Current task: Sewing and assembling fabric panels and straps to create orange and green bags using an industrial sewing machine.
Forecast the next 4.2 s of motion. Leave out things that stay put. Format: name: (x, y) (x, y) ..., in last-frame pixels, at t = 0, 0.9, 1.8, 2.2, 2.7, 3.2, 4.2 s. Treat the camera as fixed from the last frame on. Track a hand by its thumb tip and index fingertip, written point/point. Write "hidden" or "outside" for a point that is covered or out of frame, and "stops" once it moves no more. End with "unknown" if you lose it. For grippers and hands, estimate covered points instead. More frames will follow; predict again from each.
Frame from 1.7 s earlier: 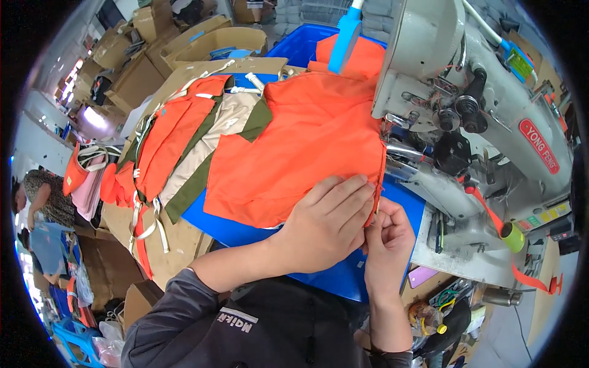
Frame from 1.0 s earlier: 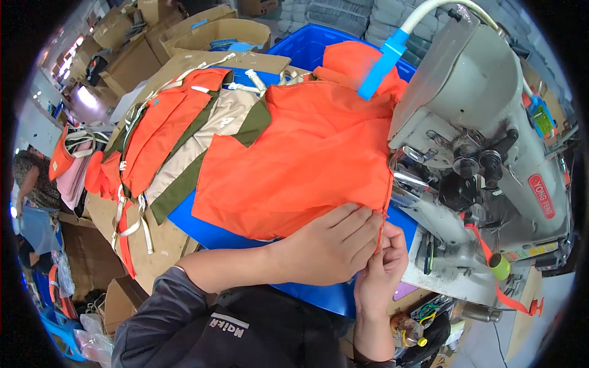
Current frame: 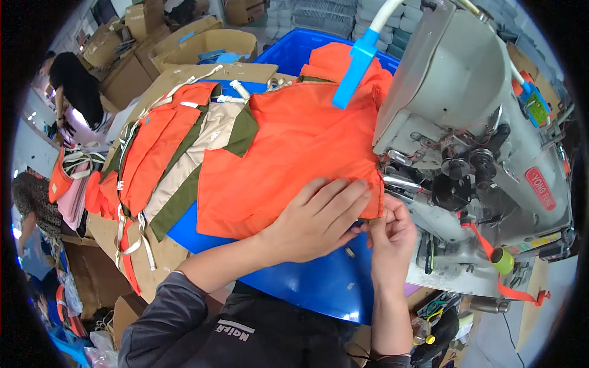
left hand: (351, 226)/(366, 194) (350, 222)/(368, 205) (354, 213)/(371, 195) (360, 207)/(378, 188) (358, 212)/(368, 194) (363, 204)/(372, 186) (363, 180)/(368, 170)
right hand: (374, 210)/(376, 197) (374, 217)/(370, 223) (400, 195)/(380, 213) (386, 197)/(375, 211) (384, 195)/(374, 210) (389, 185)/(378, 201) (563, 238)/(570, 234)

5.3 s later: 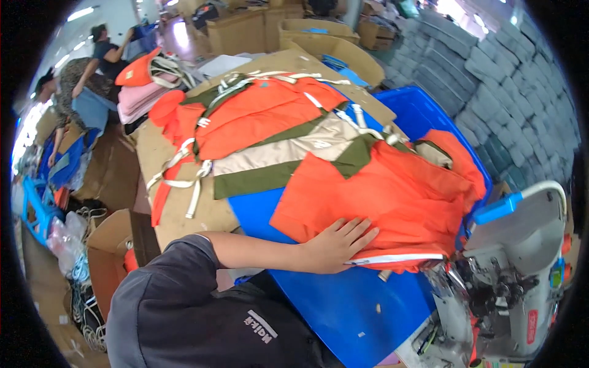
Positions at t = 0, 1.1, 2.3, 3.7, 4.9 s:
orange bag panel with green trim and white zipper: (373, 202) (347, 237) (318, 231) (318, 281) (371, 288)
left hand: (355, 264)/(377, 230) (335, 308)/(355, 279) (271, 194)/(274, 171) (493, 325)/(476, 289) (423, 284)/(434, 278)
right hand: (446, 351)/(465, 335) (344, 303)/(359, 276) (379, 292)/(395, 265) (449, 332)/(472, 319) (406, 323)/(430, 316)

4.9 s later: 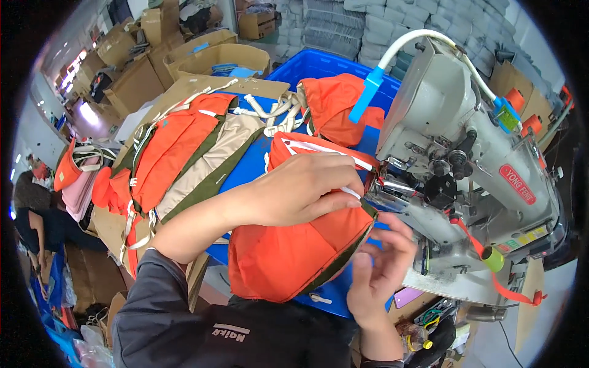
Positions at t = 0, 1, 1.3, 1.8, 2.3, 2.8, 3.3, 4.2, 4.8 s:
orange bag panel with green trim and white zipper: (299, 235) (322, 235) (320, 235) (287, 239) (303, 248) (299, 246) (300, 246) (285, 251) (272, 255)
left hand: (350, 207)/(356, 195) (349, 199)/(364, 184) (360, 199)/(364, 187) (359, 184)/(355, 172) (357, 220)/(352, 210) (354, 226)/(361, 213) (356, 226)/(358, 214) (366, 228)/(364, 212) (393, 215)/(385, 205)
right hand: (355, 250)/(382, 232) (348, 256)/(359, 258) (344, 266)/(359, 267) (298, 265)/(316, 270) (351, 236)/(361, 238) (356, 230)/(363, 234) (355, 229)/(368, 232) (375, 226)/(379, 223) (383, 211)/(390, 201)

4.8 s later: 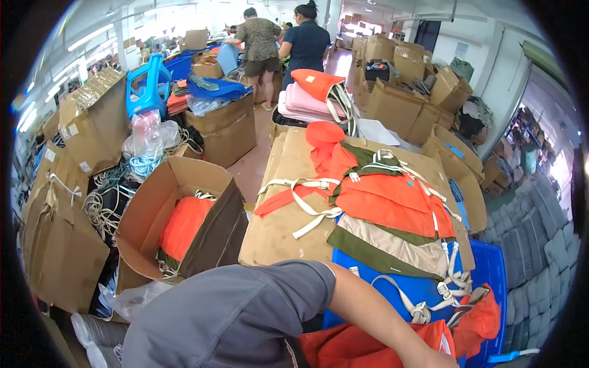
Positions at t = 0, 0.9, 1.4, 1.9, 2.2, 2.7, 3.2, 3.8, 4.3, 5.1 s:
orange bag panel with green trim and white zipper: (364, 348) (371, 361) outside stops

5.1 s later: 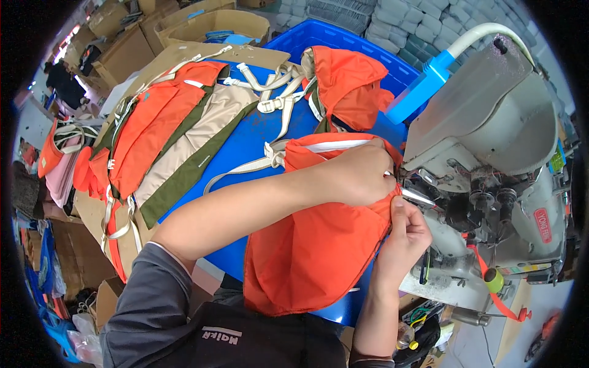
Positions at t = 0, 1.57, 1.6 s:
right hand: (400, 198)/(391, 200) (536, 272)/(542, 263) (554, 276)/(561, 268)

